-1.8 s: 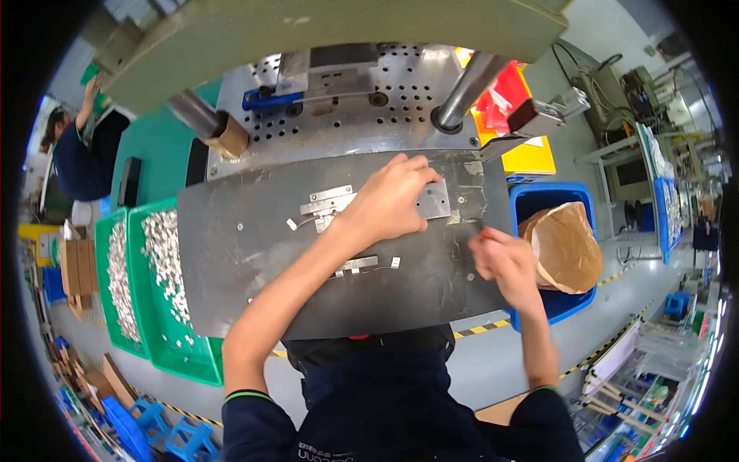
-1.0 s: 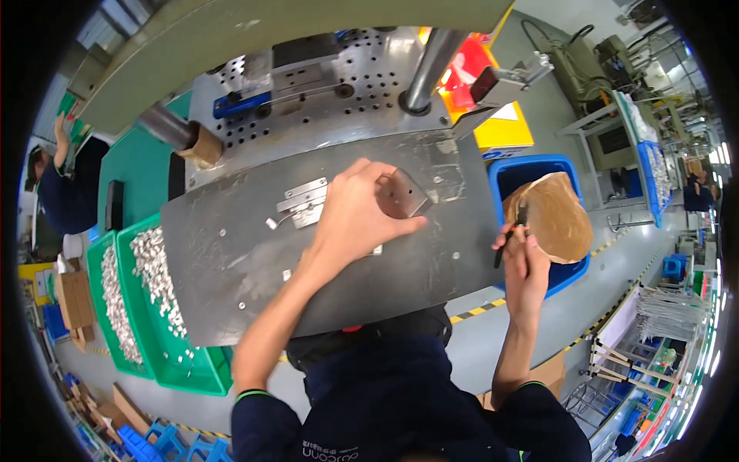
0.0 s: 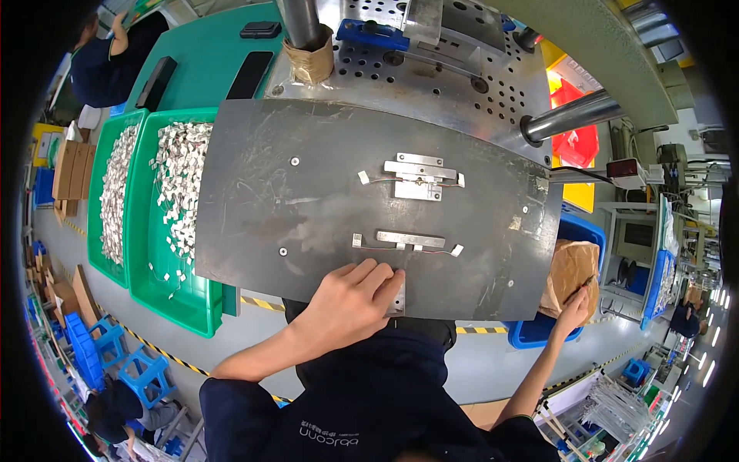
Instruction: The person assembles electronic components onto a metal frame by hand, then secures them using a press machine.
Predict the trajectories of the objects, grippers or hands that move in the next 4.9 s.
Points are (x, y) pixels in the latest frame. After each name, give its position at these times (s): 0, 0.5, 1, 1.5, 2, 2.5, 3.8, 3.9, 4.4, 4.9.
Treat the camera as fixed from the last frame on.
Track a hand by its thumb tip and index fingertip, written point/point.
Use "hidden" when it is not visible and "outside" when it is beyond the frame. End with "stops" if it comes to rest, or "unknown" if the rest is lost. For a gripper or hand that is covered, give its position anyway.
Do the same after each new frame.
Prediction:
square steel mold top block: (394, 293) (409, 290) (434, 188) (426, 180) (474, 59) hidden hidden hidden hidden hidden
steel mold base plate: (418, 178) (418, 178) (408, 181) (400, 183) hidden hidden hidden hidden hidden hidden
black-handled cutting pliers: (587, 284) (519, 225) stops
left hand: (377, 308)/(398, 276) (385, 309)/(409, 264) (413, 210)/(438, 152) (404, 205)/(422, 154) (465, 53)/(468, 13) (442, 81)/(441, 66) (354, 349)/(349, 341) (313, 372)/(308, 366) (290, 295)/(291, 296) (382, 260)/(383, 255)
right hand: (580, 290)/(569, 293) (426, 303)/(429, 276) (437, 222)/(436, 185) (427, 208)/(440, 146) (476, 73)/(489, 47) (483, 55)/(496, 39) (445, 291)/(444, 288) (452, 370)/(447, 363) (471, 314)/(463, 324) (416, 264)/(420, 264)

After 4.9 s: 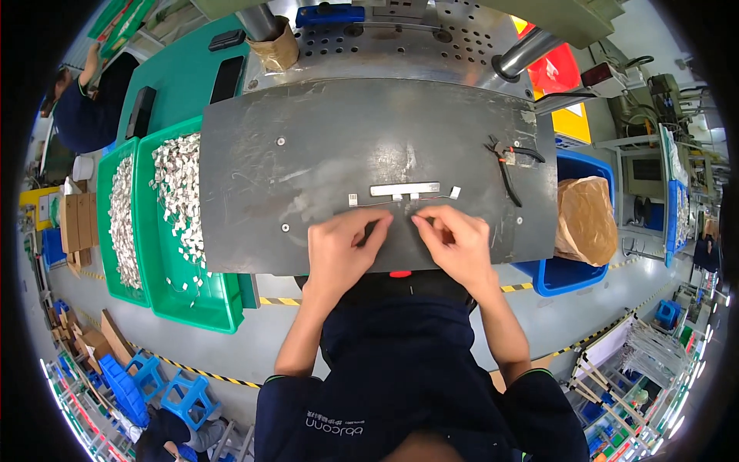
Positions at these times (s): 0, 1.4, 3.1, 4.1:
left hand: (383, 220)/(382, 214) (114, 263)/(109, 256) (164, 217)/(167, 218) (400, 295)/(399, 261)
right hand: (417, 218)/(422, 217) (431, 221)/(429, 216) (425, 217)/(425, 215) (403, 290)/(393, 269)

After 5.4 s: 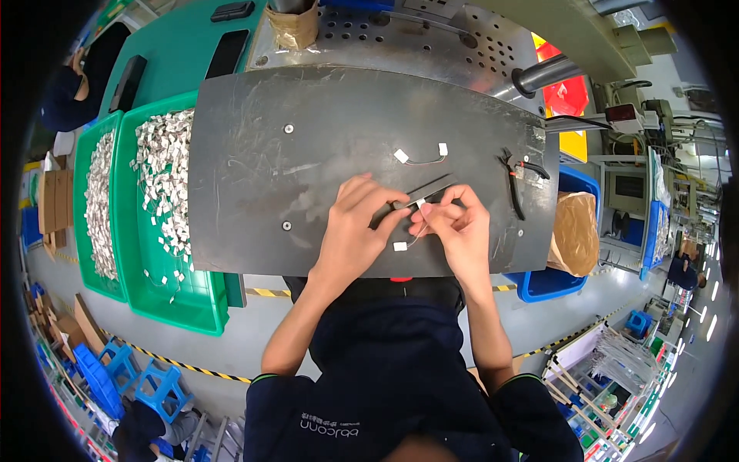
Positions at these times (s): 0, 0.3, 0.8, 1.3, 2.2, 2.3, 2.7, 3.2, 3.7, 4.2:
narrow steel insert bar: (418, 196) (412, 195) (416, 193) (418, 190) (428, 167) (436, 152) (405, 112) stops
short wire with white connectors: (417, 230) (421, 228) (423, 226) (425, 220) (410, 199) (408, 197) (371, 142) (394, 123) stops
short wire with white connectors: (423, 161) (423, 161) (446, 167) (448, 189) (448, 188) (456, 173) (442, 152) (421, 124) (433, 130) (431, 129)
left hand: (405, 210)/(401, 198) (404, 210)/(397, 199) (407, 211)/(398, 203) (406, 207)/(397, 202) (415, 176)/(416, 167) (424, 161)/(423, 154) (396, 117)/(398, 108) (398, 128)/(399, 110) (397, 133)/(389, 126) (391, 132)/(391, 123)
right hand: (424, 205)/(437, 202) (427, 190)/(438, 190) (451, 156)/(448, 151) (455, 198)/(453, 189) (431, 177)/(432, 164) (439, 162)/(439, 150) (406, 121)/(409, 107) (415, 130)/(419, 112) (421, 133)/(425, 122) (421, 132)/(425, 126)

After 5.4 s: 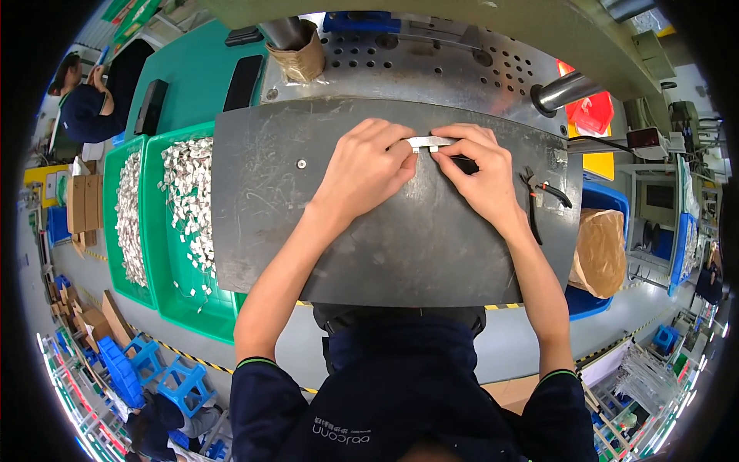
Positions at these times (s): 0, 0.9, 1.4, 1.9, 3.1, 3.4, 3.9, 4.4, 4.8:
square steel mold top block: hidden hidden hidden hidden (440, 228) (507, 166) (527, 143) stops
steel mold base plate: hidden hidden hidden hidden (416, 228) (431, 202) (429, 188) stops
narrow steel insert bar: hidden hidden hidden hidden hidden (436, 195) (430, 179) (437, 192) (423, 247)
narrow steel insert bar: (426, 142) (422, 142) (429, 147) (438, 132) (425, 131) stops
short wire with white connectors: hidden hidden hidden hidden hidden (461, 206) (462, 205) (462, 203) (453, 258)
short wire with white connectors: (413, 151) (390, 153) (412, 153) (420, 143) (390, 143) stops
short wire with white connectors: (450, 156) (454, 153) (451, 152) (461, 140) stops
left hand: (408, 155)/(405, 151) (376, 158)/(372, 152) (413, 160)/(418, 144) (424, 149)/(427, 136) (404, 243)/(415, 209) (410, 228)/(410, 188) (400, 189)/(404, 170) (395, 206)/(407, 187) (403, 221)/(405, 204)
right hand: (439, 155)/(443, 150) (465, 159)/(473, 150) (437, 159)/(433, 134) (487, 22)/(510, 0) (426, 250)/(437, 202) (485, 183)/(516, 148) (461, 191)/(459, 163) (471, 194)/(472, 179) (463, 210)/(463, 195)

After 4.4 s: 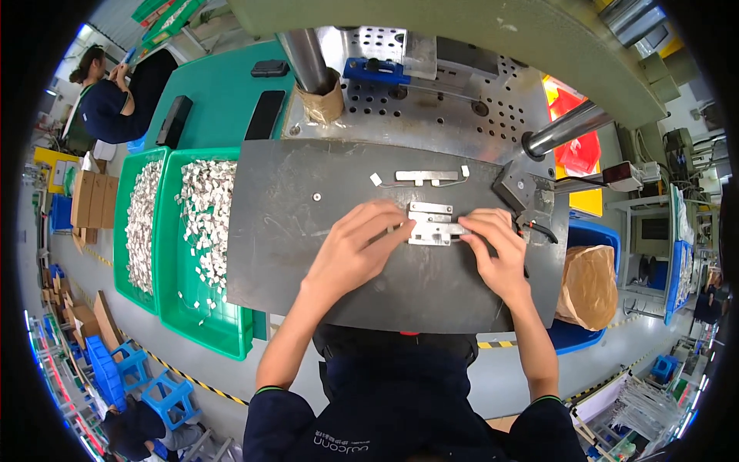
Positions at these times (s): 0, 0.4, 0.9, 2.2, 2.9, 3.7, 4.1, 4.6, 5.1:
narrow steel insert bar: (434, 229) (421, 276) stops
narrow steel insert bar: (426, 176) (426, 176) (427, 180) (430, 218) stops
short wire with white connectors: (456, 239) (446, 287) stops
short wire with white connectors: (396, 185) (396, 185) (415, 187) (405, 226) (404, 230) (389, 224) (392, 228) stops
short wire with white connectors: (453, 182) (453, 182) (442, 189) (457, 230) (448, 232) (460, 230) (446, 232) (453, 229) (453, 231)
left hand: (397, 240)/(409, 223) (403, 253)/(406, 238) (401, 189)/(408, 176) (398, 235)/(414, 215) (394, 239)/(417, 211) (391, 227)/(406, 205) (397, 231)/(406, 210) (402, 240)/(406, 221) (390, 233)/(400, 215)
right hand: (465, 232)/(465, 218) (457, 246)/(457, 232) (451, 187)/(444, 175) (449, 233)/(447, 217) (453, 241)/(458, 236) (452, 229)/(461, 228) (444, 241)/(441, 226) (443, 235)/(440, 219) (445, 235)/(443, 218)

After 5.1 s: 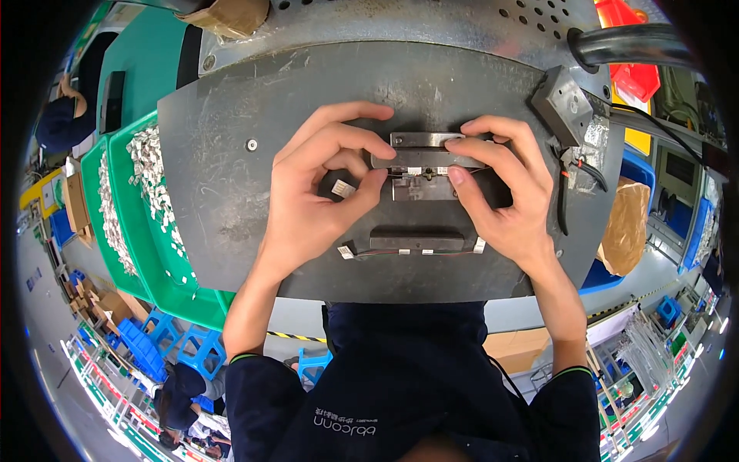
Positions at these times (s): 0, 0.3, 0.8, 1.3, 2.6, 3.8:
narrow steel insert bar: (425, 158) (426, 158) (428, 160) (429, 162) (441, 160) (439, 159)
short wire with white connectors: (369, 179) (365, 180) (374, 179) (384, 177) (408, 173) hidden
left hand: (371, 175)/(381, 151) (379, 178)/(385, 143) (382, 174)/(389, 138) (393, 170)/(412, 145) (403, 194)/(433, 182) (409, 155)/(417, 140)
right hand: (454, 171)/(451, 149) (444, 184)/(430, 163) (430, 167)/(426, 152) (470, 168)/(452, 143) (466, 176)/(448, 148) (444, 161)/(442, 138)

